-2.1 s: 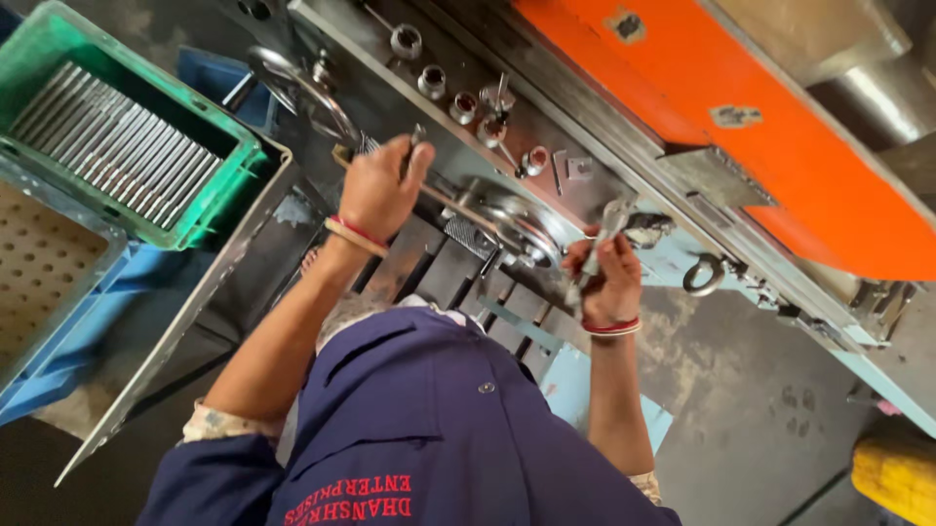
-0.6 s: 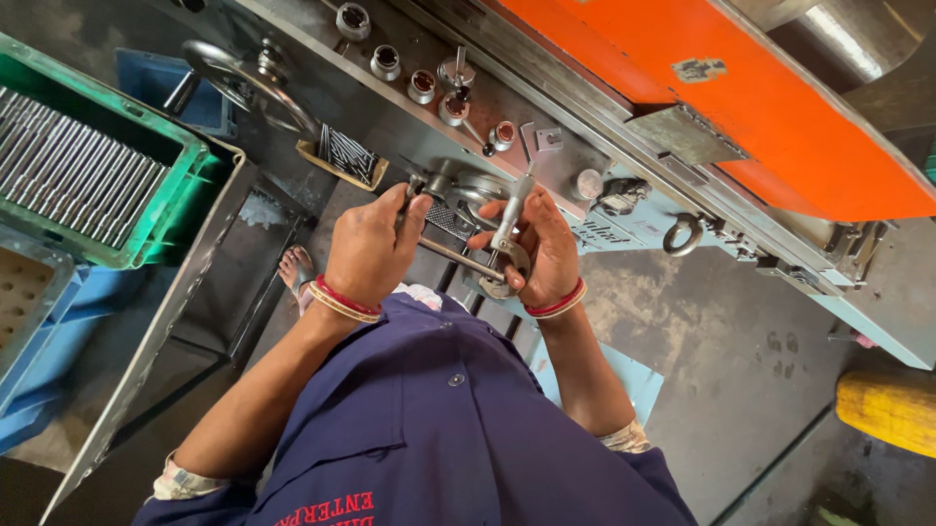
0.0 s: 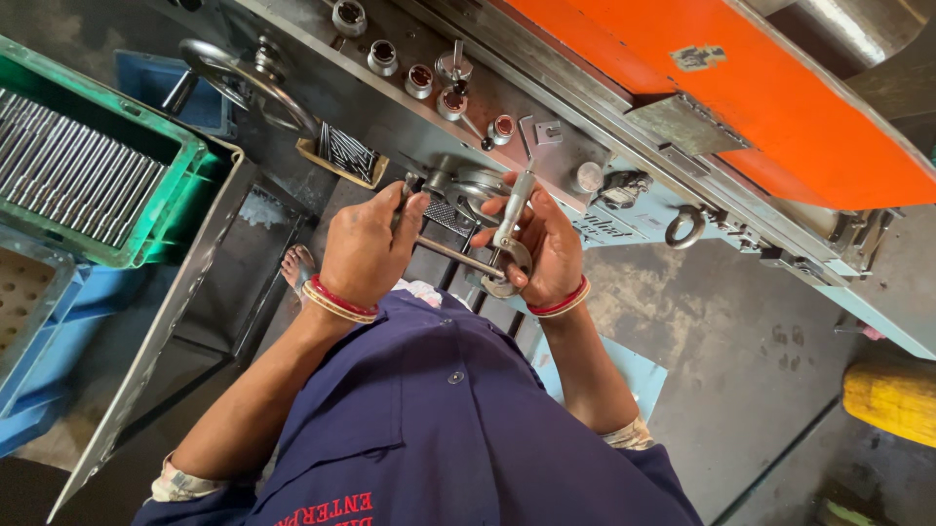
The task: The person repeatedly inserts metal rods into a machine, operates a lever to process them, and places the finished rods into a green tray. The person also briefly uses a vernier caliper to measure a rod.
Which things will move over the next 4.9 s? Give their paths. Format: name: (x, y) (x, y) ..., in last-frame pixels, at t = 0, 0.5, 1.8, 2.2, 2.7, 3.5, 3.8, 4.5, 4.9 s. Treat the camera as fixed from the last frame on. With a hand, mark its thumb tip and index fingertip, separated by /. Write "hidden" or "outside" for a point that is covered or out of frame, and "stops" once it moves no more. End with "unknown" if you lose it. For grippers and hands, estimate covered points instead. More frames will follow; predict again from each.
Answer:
steel micrometer: (509, 231) (516, 238) (495, 245) (500, 245) (494, 236) (489, 234) (485, 231) (498, 226) (495, 228)
steel rod: (446, 251) (451, 259) (435, 260) (442, 262) (466, 272) (466, 267) (462, 262) (478, 268) (479, 270)
metal driving dog clamp: (409, 186) (411, 192) (399, 198) (407, 200) (431, 208) (431, 204) (430, 202) (446, 201) (445, 204)
left hand: (424, 197)/(404, 215) (425, 203)/(414, 210) (411, 206)/(401, 230) (419, 210)/(412, 227) (443, 219)/(434, 228) (441, 211)/(431, 231) (438, 209)/(427, 232) (457, 213)/(445, 220) (458, 214)/(442, 227)
right hand: (550, 198)/(512, 186) (555, 199)/(517, 193) (526, 209)/(495, 208) (534, 212)/(501, 203) (529, 204)/(492, 184) (523, 196)/(494, 193) (522, 195)/(493, 190) (539, 192)/(500, 180) (536, 193)/(498, 179)

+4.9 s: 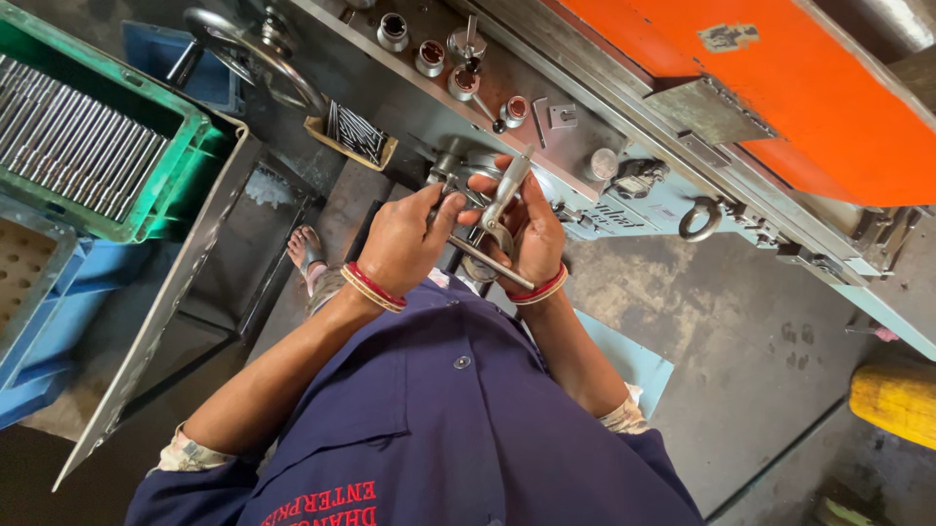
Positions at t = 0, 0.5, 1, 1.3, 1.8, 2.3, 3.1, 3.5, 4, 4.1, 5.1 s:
steel micrometer: (499, 213) (493, 218) (486, 216) (492, 219) (487, 216) (482, 217) (511, 258) hidden hidden hidden hidden
steel rod: (480, 256) (478, 258) (471, 254) (477, 258) (483, 267) (478, 264) (424, 226) (333, 168) (323, 157) (309, 161) (284, 132)
metal driving dog clamp: (448, 187) (444, 188) (452, 193) (456, 196) (464, 201) (446, 192) (336, 145) (275, 120) (264, 108) (251, 116) (212, 125)
left hand: (460, 197)/(444, 211) (455, 197)/(441, 211) (437, 187)/(435, 208) (443, 193)/(441, 195) (457, 207)/(451, 202) (445, 199)/(445, 202) (376, 161)/(381, 166) (264, 116)/(281, 135) (250, 103)/(266, 126) (236, 106)/(250, 127) (234, 110)/(221, 125)
right hand: (542, 178)/(503, 162) (534, 181)/(502, 171) (523, 185)/(494, 178) (532, 188)/(499, 178) (527, 184)/(497, 176) (520, 184)/(491, 177) (543, 226)/(517, 223) (559, 344)/(575, 336) (506, 231)/(509, 234) (493, 206)/(498, 214) (503, 221)/(501, 233)

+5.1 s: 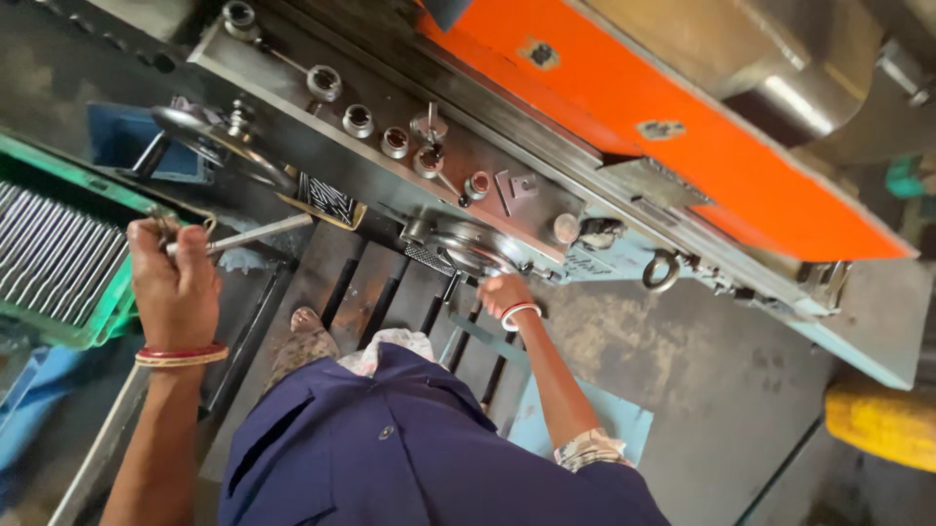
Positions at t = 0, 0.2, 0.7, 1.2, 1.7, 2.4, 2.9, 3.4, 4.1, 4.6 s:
steel rod: (249, 235) (195, 218) outside outside outside outside outside outside outside outside
steel rod: hidden hidden hidden hidden hidden hidden outside (5, 204) outside (136, 200)
metal driving dog clamp: (173, 238) (137, 237) outside outside outside outside outside outside outside (139, 203)
allen key: (502, 191) (501, 187) (404, 111) (257, 111) outside outside hidden hidden hidden hidden
left hand: (195, 223)/(183, 235) (180, 229)/(148, 236) outside outside outside outside outside outside outside (60, 159)/(78, 154)
right hand: (478, 281)/(477, 293) (503, 190)/(506, 186) (422, 112)/(426, 116) (286, 131)/(298, 124) outside outside outside (28, 197)/(13, 192) outside (154, 224)/(150, 199)

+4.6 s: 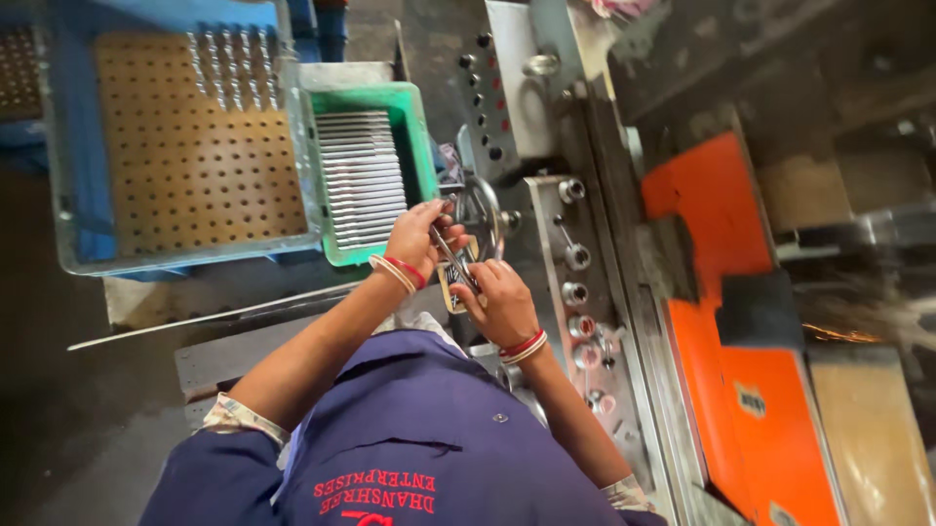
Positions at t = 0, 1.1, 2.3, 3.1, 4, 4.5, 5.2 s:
steel rod: (450, 256) (451, 240) (381, 246) (757, 269) (734, 335) hidden hidden
metal driving dog clamp: (462, 269) (459, 243) (390, 209) hidden hidden hidden hidden
allen key: hidden (476, 285) (508, 353) outside hidden hidden hidden
left hand: (437, 199)/(446, 204) (490, 236)/(478, 258) (401, 188)/(403, 189) (848, 251)/(841, 262) (806, 338)/(800, 338) (808, 348)/(801, 350) (844, 352)/(841, 353)
right hand: (457, 285)/(469, 272) (492, 299)/(505, 337) (518, 371)/(501, 396) outside outside outside outside

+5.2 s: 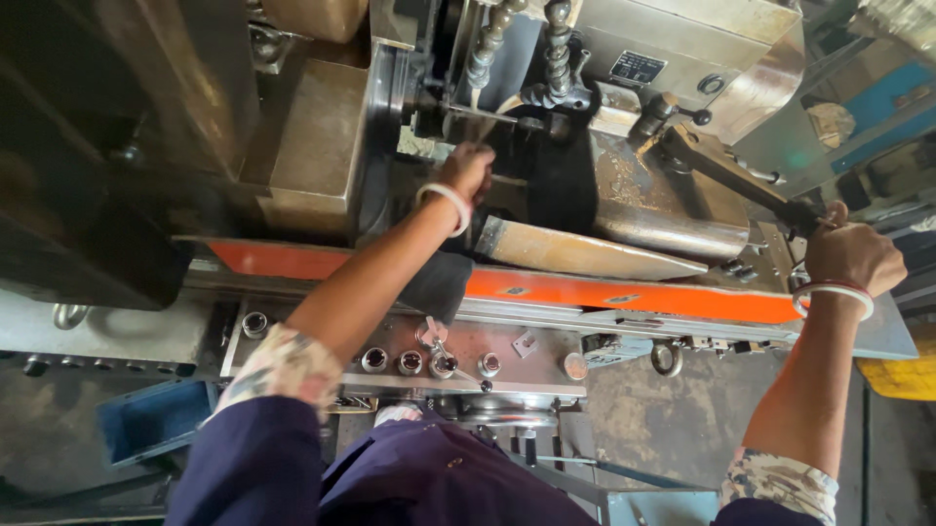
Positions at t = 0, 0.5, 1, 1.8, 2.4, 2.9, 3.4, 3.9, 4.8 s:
steel rod: hidden (502, 176) (501, 173) (500, 164) (499, 165) (462, 132) (482, 136) (504, 123) hidden
steel rod: (483, 114) (505, 121) (505, 121) (504, 118) (488, 130) (506, 170) (493, 149) (480, 126) (439, 132)
metal driving dog clamp: hidden hidden hidden hidden hidden (432, 126) (444, 132) (454, 114) hidden
metal driving dog clamp: hidden hidden (453, 112) (449, 114) (450, 105) (447, 116) (443, 126) (440, 136) (444, 108)
left hand: (495, 150)/(495, 151) (483, 89)/(492, 104) (475, 86)/(486, 104) (461, 80)/(485, 99) (458, 96)/(468, 102) (473, 127)/(474, 123) (460, 98)/(462, 102) (455, 98)/(457, 96) (483, 119)/(484, 110)
right hand: (841, 195)/(849, 247) (848, 210)/(850, 259) (849, 212)/(851, 262) (854, 214)/(856, 260) (833, 235)/(832, 267) (859, 207)/(845, 236) (862, 207)/(857, 244) (849, 217)/(853, 263) (373, 389)/(364, 353)

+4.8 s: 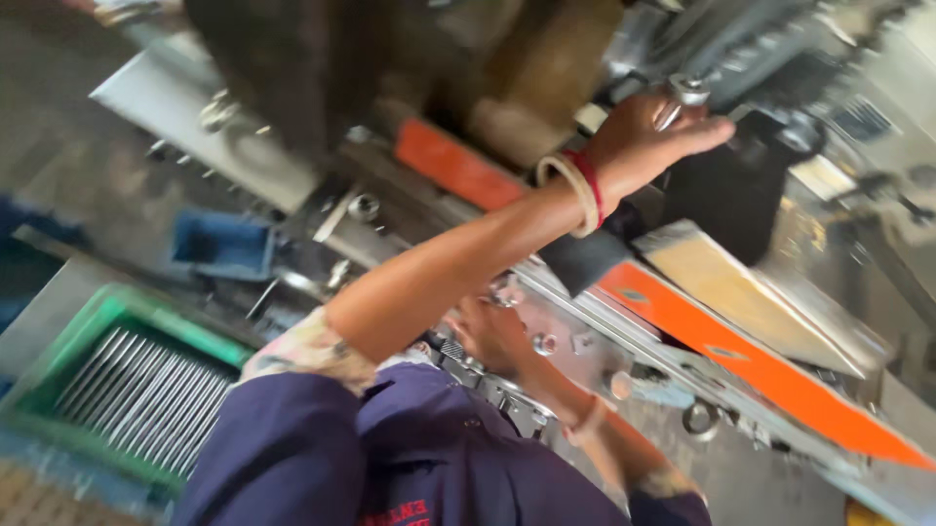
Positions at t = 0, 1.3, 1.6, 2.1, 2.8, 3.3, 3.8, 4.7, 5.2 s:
steel rod: (671, 113) (133, 429) (56, 385) hidden hidden hidden hidden hidden hidden
steel rod: hidden hidden hidden (104, 393) (7, 472) (128, 420) (116, 444) (102, 492) (150, 420)
metal driving dog clamp: (687, 91) (178, 338) (149, 371) (123, 389) (80, 420) (184, 412) (150, 414) (145, 456) (112, 390)
allen key: hidden (159, 345) hidden hidden hidden hidden (202, 456) (193, 501) (418, 390)
left hand: (731, 121)/(723, 111) (153, 323)/(153, 348) (42, 354)/(76, 371) outside outside (87, 388)/(106, 389) (143, 411)/(149, 421) (131, 462)/(155, 481) (66, 376)/(90, 382)
right hand: (450, 319)/(456, 283) (154, 361)/(190, 345) (137, 392)/(136, 388) (115, 387)/(104, 388) (61, 458)/(61, 437) (146, 447)/(162, 436) (207, 463)/(218, 458) (203, 504)/(255, 510) (428, 408)/(432, 407)

